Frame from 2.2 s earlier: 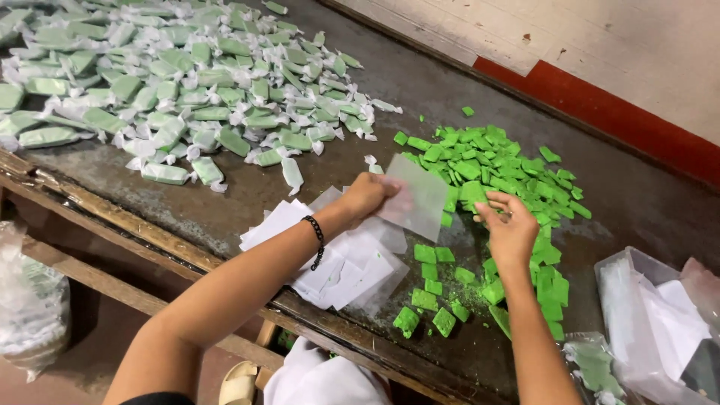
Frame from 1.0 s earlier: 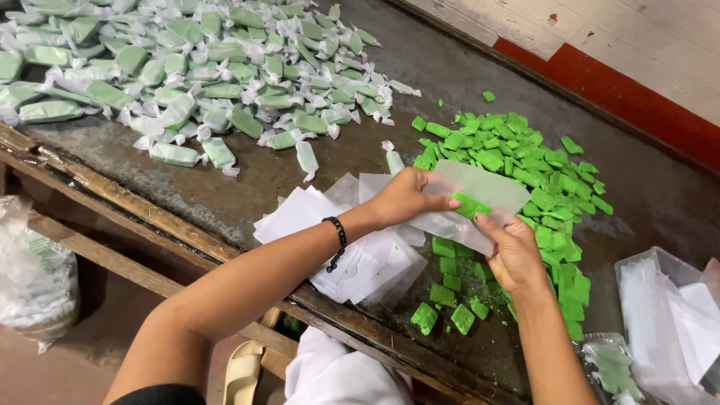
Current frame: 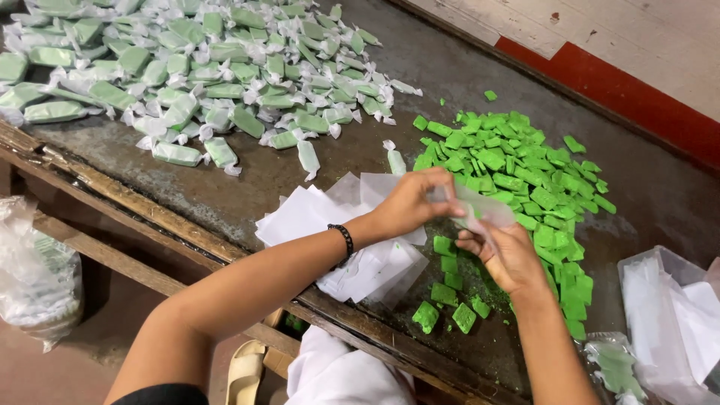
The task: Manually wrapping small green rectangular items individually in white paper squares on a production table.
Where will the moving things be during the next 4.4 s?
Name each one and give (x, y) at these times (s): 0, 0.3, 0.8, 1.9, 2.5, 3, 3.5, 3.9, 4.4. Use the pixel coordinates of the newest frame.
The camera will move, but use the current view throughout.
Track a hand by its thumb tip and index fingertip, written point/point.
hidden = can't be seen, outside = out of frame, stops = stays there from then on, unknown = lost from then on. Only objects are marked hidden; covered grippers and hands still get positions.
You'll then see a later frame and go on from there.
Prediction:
green rectangular candy: hidden hidden hidden hidden (479, 196) (464, 202) (463, 203) (471, 203) (457, 204)
white paper square: hidden hidden hidden (388, 211) (428, 186) (461, 201) (465, 206) (472, 204) (465, 198)
left hand: (464, 219)/(454, 207) (467, 210)/(461, 187) (464, 224)/(464, 211) (434, 135)/(406, 107) (419, 180)/(425, 183) (460, 203)/(457, 187) (463, 208)/(461, 188) (427, 155)/(433, 152) (457, 197)/(447, 190)
right hand: (478, 218)/(477, 212) (473, 219)/(499, 182) (480, 226)/(487, 217) (476, 218)/(475, 215) (494, 213)/(498, 193) (469, 210)/(470, 202) (471, 216)/(476, 213) (482, 213)/(483, 211) (502, 207)/(502, 187)

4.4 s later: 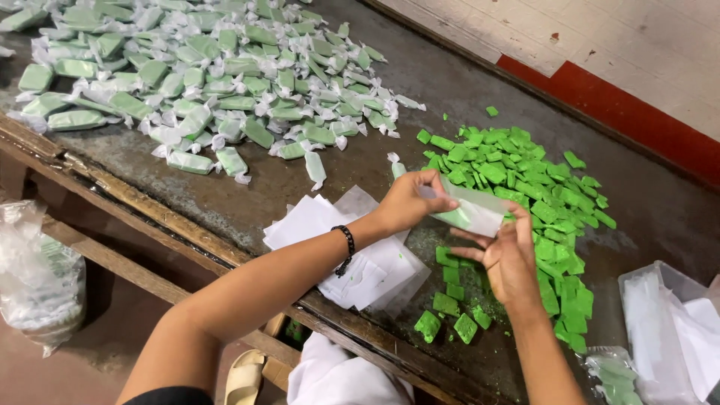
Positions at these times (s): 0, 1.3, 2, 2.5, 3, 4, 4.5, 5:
green rectangular candy: (461, 216) (480, 229) hidden hidden hidden hidden hidden hidden
white paper square: (470, 210) (480, 229) hidden hidden hidden hidden hidden hidden
white paper square: hidden hidden (373, 231) (383, 218) (394, 206) (434, 206) (443, 204) (443, 203)
left hand: (462, 209)/(452, 202) (465, 223)/(453, 245) (375, 213)/(370, 194) (369, 202)/(363, 192) (373, 190)/(370, 188) (454, 207)/(450, 187) (441, 203)/(439, 188) (448, 193)/(448, 171)
right hand: (506, 220)/(506, 200) (509, 224)/(516, 228) (451, 227)/(452, 202) (497, 230)/(484, 214) (451, 211)/(432, 198) (461, 206)/(464, 197) (449, 204)/(451, 203) (460, 195)/(454, 206)

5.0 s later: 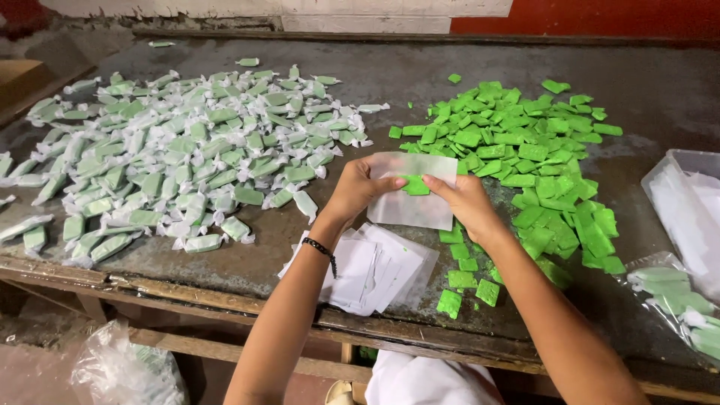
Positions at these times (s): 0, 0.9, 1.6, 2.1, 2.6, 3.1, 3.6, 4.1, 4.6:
green rectangular candy: (415, 185) (436, 172) (435, 190) (440, 181) (435, 189) (430, 197) (434, 188) (434, 180) (439, 187)
white paper square: (412, 190) (439, 167) (435, 186) (439, 171) (435, 187) (429, 195) (434, 188) (434, 180) (439, 187)
left hand: (410, 180)/(405, 161) (416, 201)/(424, 145) (436, 191)/(419, 189) (430, 187)/(410, 183) (417, 188)/(421, 181) (426, 212)/(424, 189) (414, 199)/(416, 188) (415, 184)/(422, 178) (431, 205)/(416, 199)
right hand: (423, 176)/(425, 188) (446, 169)/(446, 168) (442, 186)/(440, 183) (445, 181)/(462, 139) (445, 182)/(443, 175) (438, 194)/(434, 186) (454, 175)/(453, 172) (456, 176)/(458, 172) (458, 175)/(466, 172)

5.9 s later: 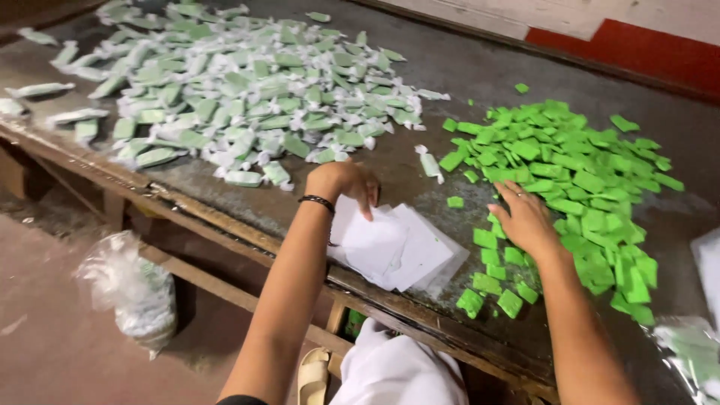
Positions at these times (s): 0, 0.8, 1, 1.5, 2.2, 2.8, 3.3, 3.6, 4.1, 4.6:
green rectangular candy: hidden (498, 189) (455, 195) (456, 204) (462, 193) (473, 186) (485, 201) (485, 182) (490, 182) (390, 103)
white paper square: (371, 234) (427, 184) (437, 181) (455, 202) (465, 194) (487, 179) (487, 193) (488, 183) (490, 182) (390, 103)
left hand: (370, 223)/(371, 206) (408, 178)/(408, 174) (423, 180)/(423, 178) (446, 208)/(458, 178) (452, 191)/(463, 160) (477, 182)/(466, 173) (477, 194)/(483, 182) (473, 189)/(472, 180) (470, 176)/(469, 192) (398, 106)/(380, 91)
right hand: (493, 209)/(495, 185) (526, 184)/(515, 176) (481, 191)/(470, 185) (468, 200)/(481, 175) (472, 195)/(475, 190) (494, 186)/(486, 184) (495, 195)/(494, 190) (491, 194)/(500, 185) (518, 174)/(528, 178) (507, 179)/(510, 174)

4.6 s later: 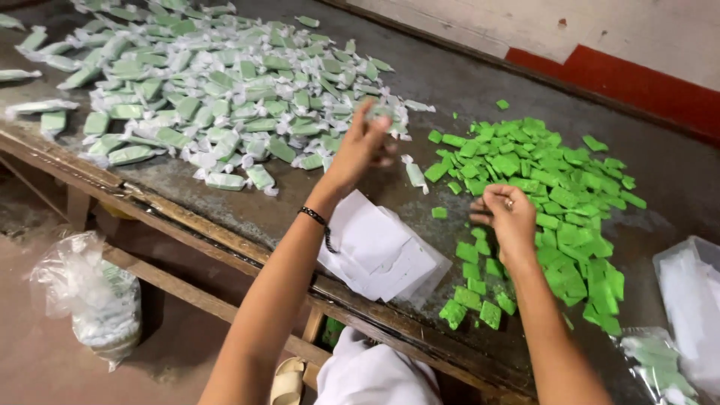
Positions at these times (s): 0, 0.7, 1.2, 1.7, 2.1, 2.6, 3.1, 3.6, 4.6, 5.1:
green rectangular candy: hidden hidden (472, 234) (445, 211) (442, 229) (452, 209) (451, 212) (452, 209) (459, 212) (452, 204)
white paper square: hidden (401, 201) (422, 203) (409, 235) (429, 239) (447, 210) (455, 210) (454, 213) (464, 208) (455, 196)
left hand: (388, 118)/(370, 102) (391, 187)/(387, 190) (413, 186)/(412, 186) (423, 204)/(423, 209) (442, 220)/(444, 206) (443, 202)/(440, 173) (444, 203)/(447, 177) (444, 200)/(454, 167) (448, 211)/(441, 204) (444, 197)/(436, 191)
right hand: (490, 194)/(492, 189) (471, 231)/(447, 211) (467, 252)/(471, 229) (467, 220)/(461, 213) (476, 202)/(468, 187) (465, 216)/(465, 212) (462, 212)/(463, 207) (464, 213)/(478, 209) (472, 218)/(469, 208) (475, 206)/(492, 189)

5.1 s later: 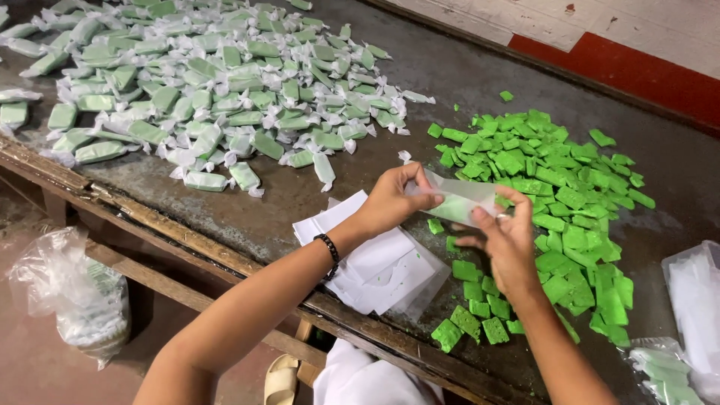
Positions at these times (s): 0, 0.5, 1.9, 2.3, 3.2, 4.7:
green rectangular candy: (453, 208) (455, 231) (466, 67) hidden hidden hidden
white paper square: (457, 200) (455, 229) (471, 60) hidden hidden hidden
green rectangular candy: hidden hidden hidden (529, 252) (455, 218) (460, 221)
white paper square: hidden hidden (374, 243) (373, 238) (453, 217) (472, 214)
left hand: (445, 202)/(436, 194) (452, 220)/(456, 216) (406, 150)/(405, 105) (373, 205)/(372, 196) (452, 229)/(456, 188) (460, 238)/(468, 208)
right hand: (479, 212)/(497, 192) (477, 225)/(470, 217) (524, 202)/(525, 196) (528, 266)/(544, 245) (467, 220)/(476, 211) (475, 226)/(472, 223)

